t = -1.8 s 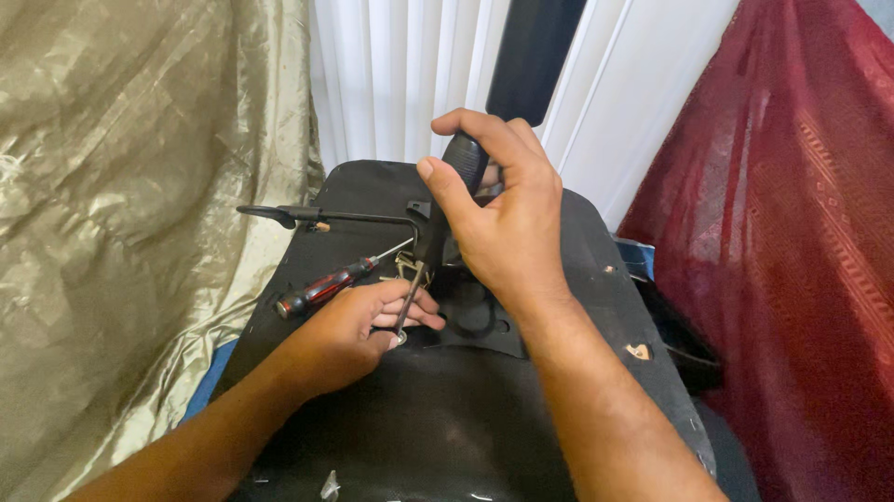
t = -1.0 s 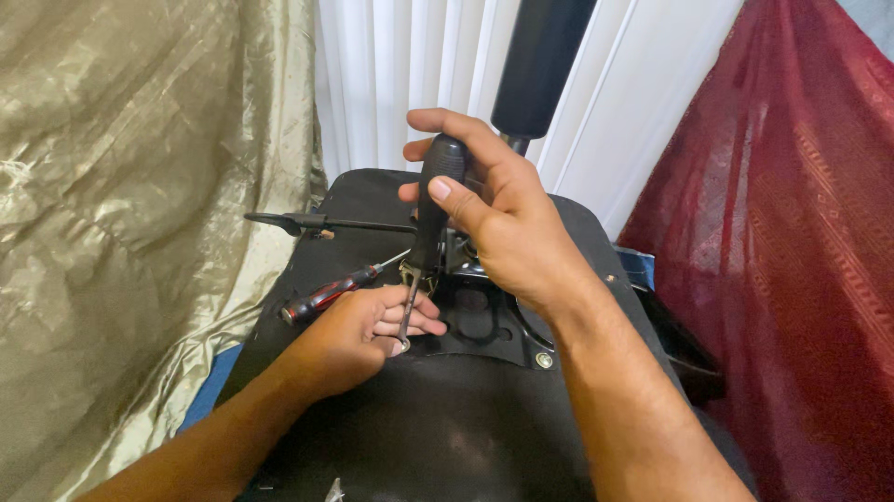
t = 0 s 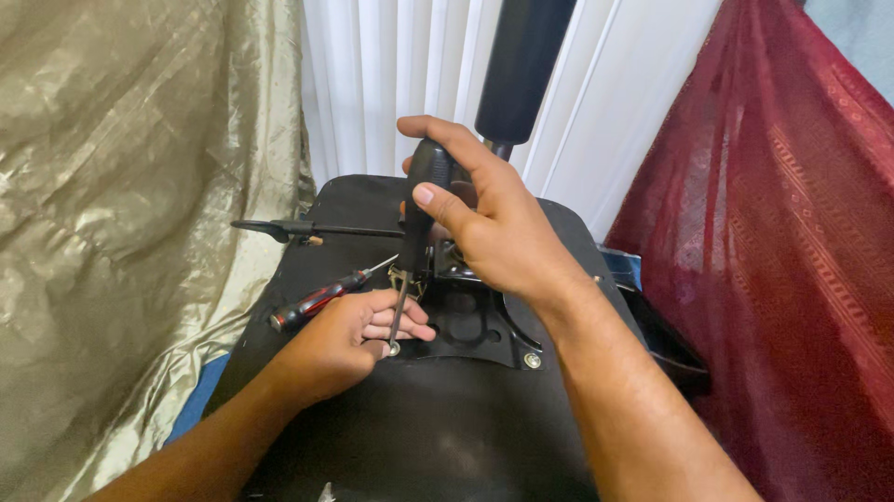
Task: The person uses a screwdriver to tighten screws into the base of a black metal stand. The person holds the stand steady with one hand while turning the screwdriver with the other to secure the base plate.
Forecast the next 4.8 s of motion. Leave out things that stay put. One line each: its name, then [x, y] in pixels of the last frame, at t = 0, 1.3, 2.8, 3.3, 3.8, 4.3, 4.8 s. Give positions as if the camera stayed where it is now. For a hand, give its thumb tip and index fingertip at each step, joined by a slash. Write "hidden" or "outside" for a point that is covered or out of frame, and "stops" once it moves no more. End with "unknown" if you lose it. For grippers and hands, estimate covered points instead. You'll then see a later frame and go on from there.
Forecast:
black-handled screwdriver: [416, 231] [425, 238] [428, 246] [421, 238] [426, 239] [431, 235] [434, 238]
right hand: [417, 197]/[404, 129] [421, 174]/[439, 123] [407, 175]/[440, 148] [433, 173]/[408, 152] [447, 164]/[439, 136] [432, 164]/[436, 134] [459, 186]/[444, 143]

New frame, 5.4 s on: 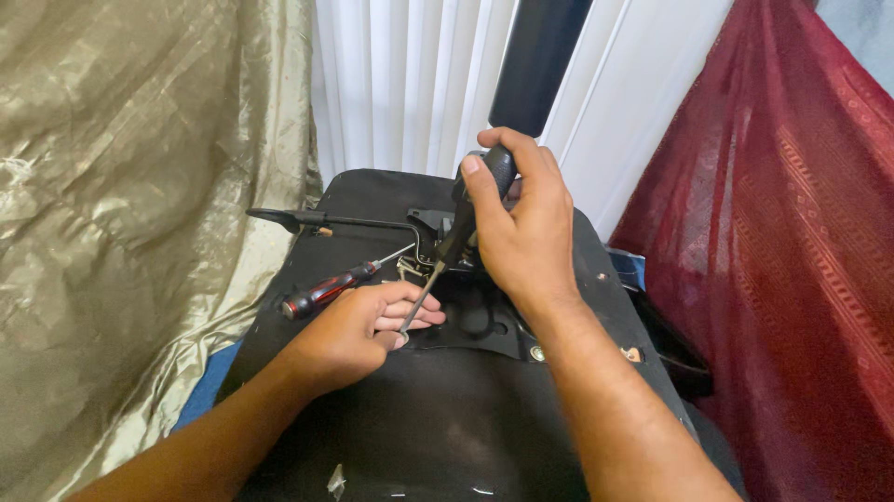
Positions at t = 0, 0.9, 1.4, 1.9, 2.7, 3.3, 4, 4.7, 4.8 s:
black-handled screwdriver: [457, 234] [446, 229] [436, 229] [435, 225] [451, 233] [448, 232] [442, 228] [449, 224] [442, 229]
right hand: [473, 169]/[486, 138] [444, 197]/[441, 131] [416, 180]/[435, 136] [421, 200]/[430, 131] [448, 206]/[458, 145] [449, 201]/[449, 131] [448, 177]/[440, 122] [456, 150]/[451, 121] [439, 155]/[451, 132]

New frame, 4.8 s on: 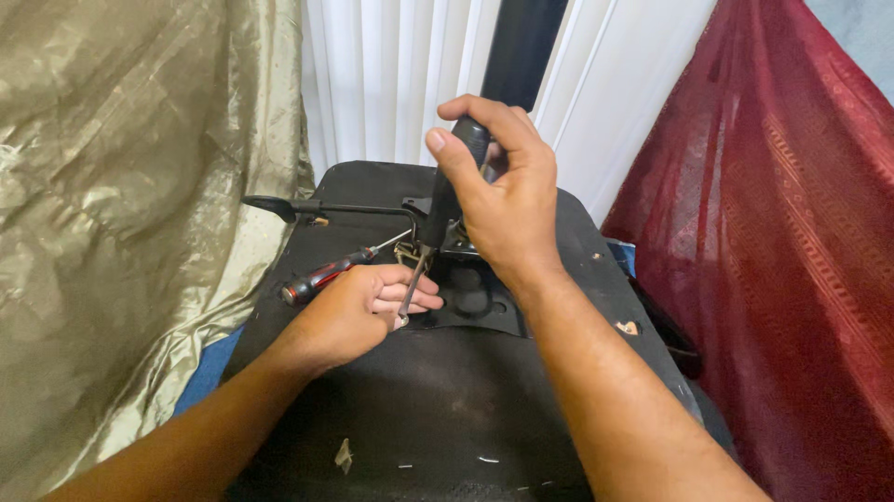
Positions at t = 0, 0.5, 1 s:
right hand: [436, 137]/[447, 114] [443, 154]/[444, 114] [410, 158]/[421, 86]

